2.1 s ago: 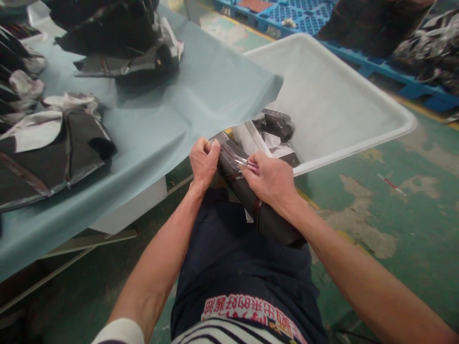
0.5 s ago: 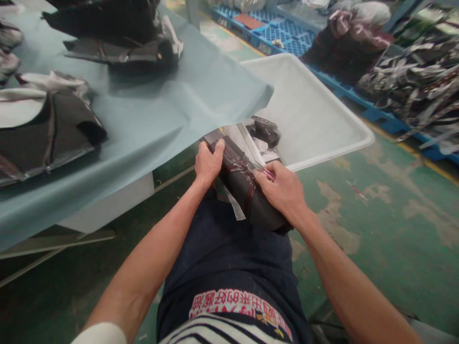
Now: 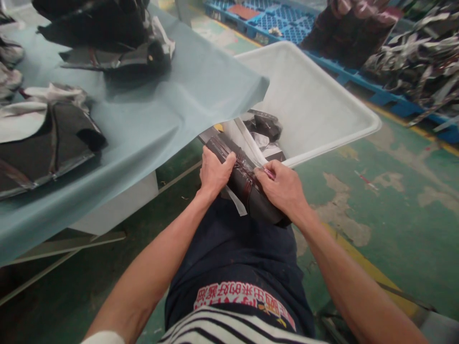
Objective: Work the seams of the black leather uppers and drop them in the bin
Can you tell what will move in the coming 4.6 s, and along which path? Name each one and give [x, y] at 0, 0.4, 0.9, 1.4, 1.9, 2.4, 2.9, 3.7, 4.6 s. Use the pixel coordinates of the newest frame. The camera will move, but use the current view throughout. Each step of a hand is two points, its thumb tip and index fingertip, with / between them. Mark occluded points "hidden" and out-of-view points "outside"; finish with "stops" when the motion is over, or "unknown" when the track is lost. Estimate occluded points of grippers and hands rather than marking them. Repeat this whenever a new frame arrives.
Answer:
black leather upper with brown straps: [244, 180] [248, 180] [247, 175] [244, 173] [241, 169] [241, 168] [241, 167] [244, 172] [242, 172]
small red thread snips: [268, 172] [276, 165] [276, 159] [280, 167] [280, 168] [284, 164] [286, 164] [289, 164] hidden
left hand: [232, 154]/[219, 148] [240, 162]/[217, 146] [251, 170]/[211, 151] [249, 171]/[212, 150] [245, 166]/[228, 157] [254, 177]/[239, 167] [265, 192]/[240, 170] [283, 204]/[236, 177] [265, 192]/[240, 175]
right hand: [257, 169]/[264, 177] [267, 161]/[274, 177] [268, 158]/[272, 174] [274, 166]/[275, 180] [273, 165]/[275, 179] [277, 164]/[277, 177] unknown

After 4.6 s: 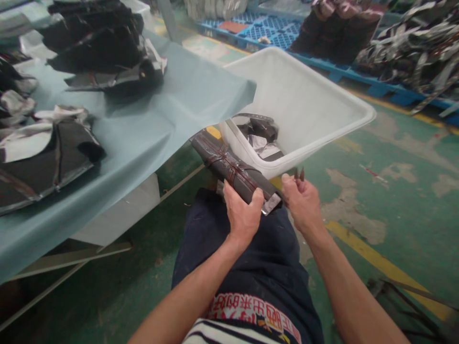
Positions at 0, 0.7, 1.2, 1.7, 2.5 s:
black leather upper with brown straps: [233, 172] [236, 174] [236, 173] [236, 174] [246, 187]
small red thread snips: hidden [296, 200] [282, 182] [294, 192] [292, 238]
left hand: [256, 190]/[232, 176] [237, 171]/[209, 147] [240, 171]/[225, 143] [242, 176]/[231, 154] [227, 193]/[218, 173]

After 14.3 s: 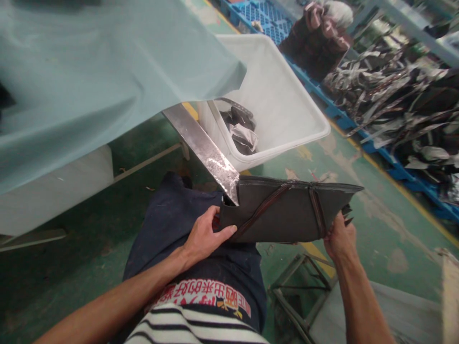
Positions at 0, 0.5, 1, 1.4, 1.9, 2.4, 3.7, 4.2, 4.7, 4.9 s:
black leather upper with brown straps: [288, 210] [285, 231] [248, 221] [218, 181] [205, 163] [200, 151] [207, 156] stops
small red thread snips: [347, 217] [312, 217] [279, 217] [255, 218] [241, 217] hidden [254, 176] [251, 182] [251, 179] [251, 177]
left hand: [233, 226]/[226, 217] [218, 215]/[216, 206] [200, 181]/[202, 172] [176, 153]/[175, 146] [184, 166]/[180, 148] [234, 166]/[233, 164] [208, 174]/[205, 179] [227, 167]/[193, 147] stops

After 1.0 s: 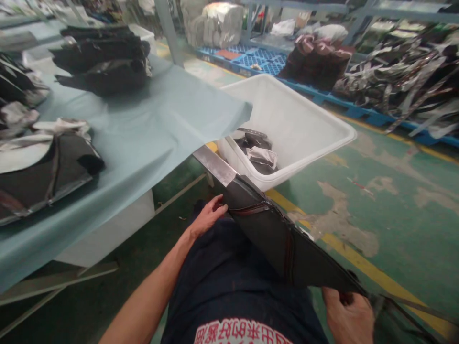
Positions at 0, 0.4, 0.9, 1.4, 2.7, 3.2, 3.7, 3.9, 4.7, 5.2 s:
black leather upper with brown straps: [283, 244] [245, 203] [231, 188] [226, 179] [232, 182] stops
small red thread snips: [319, 237] [290, 239] [275, 239] hidden [278, 195] [277, 201] [276, 198] [276, 196] stops
left hand: [228, 205]/[228, 196] [205, 183]/[203, 176] [214, 193]/[209, 180] [257, 188]/[257, 186] [235, 198]/[233, 203] [251, 189]/[220, 176] [249, 190]/[218, 178] [249, 191]/[218, 178] [250, 192]/[220, 178] [250, 189]/[224, 176]
right hand: [321, 274]/[323, 281] [272, 229]/[278, 228] [262, 233]/[266, 229] [264, 251]/[258, 262] [260, 200]/[265, 206] stops

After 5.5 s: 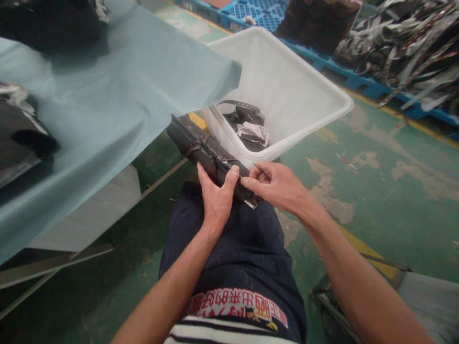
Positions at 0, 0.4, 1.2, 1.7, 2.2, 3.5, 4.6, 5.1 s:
left hand: [235, 167]/[206, 154] [235, 167]/[209, 155] [235, 168]/[210, 156] [234, 170]/[209, 157] [233, 170]/[209, 158] [238, 174]/[212, 158] stops

